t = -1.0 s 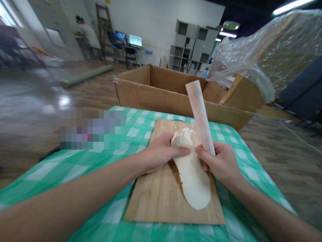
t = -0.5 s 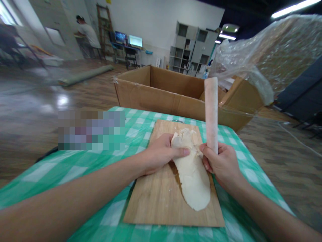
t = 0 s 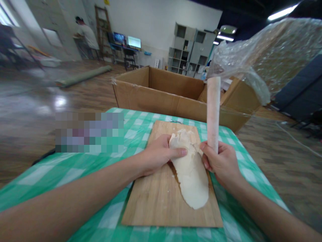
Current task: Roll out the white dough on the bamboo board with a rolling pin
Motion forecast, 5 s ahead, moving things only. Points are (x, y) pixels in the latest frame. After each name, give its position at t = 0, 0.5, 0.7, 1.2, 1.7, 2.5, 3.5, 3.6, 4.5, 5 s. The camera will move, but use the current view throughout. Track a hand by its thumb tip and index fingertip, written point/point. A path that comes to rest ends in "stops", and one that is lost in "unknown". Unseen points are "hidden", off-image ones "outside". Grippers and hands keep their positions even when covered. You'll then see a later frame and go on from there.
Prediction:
white dough sheet: (190, 169) (190, 170) (190, 169) (191, 166) (191, 165) (189, 165) (186, 177) (186, 178) (186, 181) (187, 175)
wooden rolling pin: (213, 120) (209, 121) (219, 118) (230, 115) (236, 116) (215, 121) (200, 128) (202, 127) (206, 126) (200, 129)
left hand: (191, 155)/(190, 149) (191, 155)/(190, 149) (191, 154)/(191, 147) (191, 153)/(190, 143) (191, 153)/(190, 143) (187, 153)/(190, 144) (191, 154)/(186, 155) (191, 154)/(188, 156) (193, 154)/(189, 154) (195, 156)/(189, 153)
right hand: (199, 144)/(200, 150) (196, 144)/(199, 150) (202, 140)/(205, 146) (208, 136)/(211, 142) (213, 133)/(218, 140) (205, 142)/(198, 149) (191, 152)/(199, 160) (191, 152)/(199, 160) (193, 149)/(198, 158) (190, 151)/(196, 156)

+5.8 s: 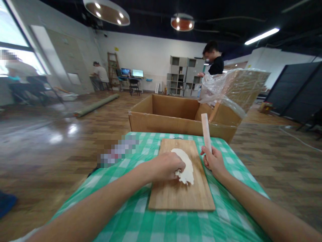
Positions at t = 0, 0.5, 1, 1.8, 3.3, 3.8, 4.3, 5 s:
white dough sheet: (184, 166) (174, 177) (172, 178) (181, 170) (183, 177) (182, 165) (182, 183) (184, 180)
wooden rolling pin: (207, 138) (206, 138) (195, 140) (203, 145) (186, 160) (188, 147) (190, 165) (184, 164)
left hand: (176, 176)/(180, 177) (168, 186)/(157, 184) (160, 199)/(155, 184) (174, 161)/(173, 161) (170, 177)/(163, 176) (171, 152)/(171, 150) (174, 170)/(165, 168) (181, 160)/(175, 158)
right hand: (202, 146)/(203, 153) (202, 148)/(203, 155) (196, 151)/(199, 156) (184, 152)/(195, 164) (190, 167)/(194, 173) (191, 161)/(194, 158) (193, 178)/(197, 183) (188, 158)/(190, 159)

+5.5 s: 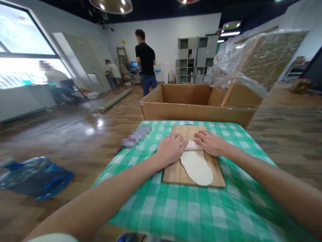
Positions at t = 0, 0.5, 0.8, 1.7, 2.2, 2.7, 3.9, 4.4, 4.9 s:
wooden rolling pin: (191, 145) (191, 142) (191, 139) (194, 153) (191, 142) (192, 138) (190, 140) (187, 139) (187, 139)
right hand: (195, 141)/(194, 140) (194, 133)/(194, 133) (194, 129)/(194, 128) (197, 156)/(201, 141) (192, 136)/(192, 133) (194, 131)/(192, 128) (190, 144)/(190, 136) (190, 145)/(191, 139) (193, 144)/(194, 143)

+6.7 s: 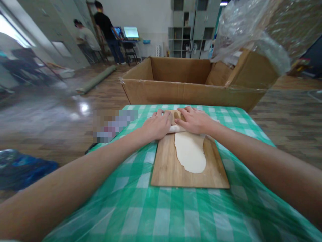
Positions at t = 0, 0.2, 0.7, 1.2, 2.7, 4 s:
wooden rolling pin: (179, 128) (178, 127) (178, 123) (180, 125) (203, 152) (176, 145)
left hand: (170, 123)/(172, 121) (169, 117)/(170, 114) (166, 112)/(166, 107) (171, 122)/(172, 120) (181, 162)/(177, 140) (159, 140)/(154, 144)
right hand: (175, 120)/(179, 112) (175, 117)/(177, 108) (175, 110)/(177, 104) (176, 116)/(181, 113) (194, 169)/(187, 145) (193, 136)/(199, 142)

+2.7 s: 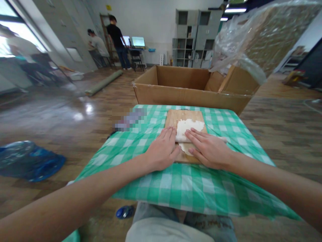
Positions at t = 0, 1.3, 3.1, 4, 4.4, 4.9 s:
wooden rolling pin: (196, 139) (176, 136) (179, 127) (181, 139) (181, 131) (182, 122)
left hand: (179, 146)/(177, 131) (164, 130)/(159, 135) (172, 122)/(171, 122) (175, 147)/(170, 131) (175, 127)/(171, 121) (172, 111)/(168, 109)
right hand: (189, 150)/(185, 135) (190, 128)/(195, 135) (183, 120)/(184, 116) (186, 154)/(185, 134) (182, 129)/(185, 119) (181, 113)/(180, 113)

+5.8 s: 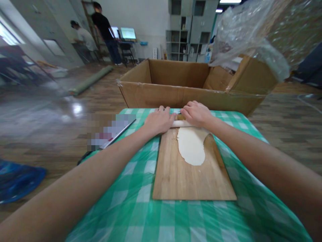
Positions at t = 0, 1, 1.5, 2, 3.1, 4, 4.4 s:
wooden rolling pin: (182, 124) (179, 117) (178, 117) (176, 128) (185, 157) (183, 131) (183, 134)
left hand: (175, 115)/(170, 113) (169, 110)/(165, 109) unknown

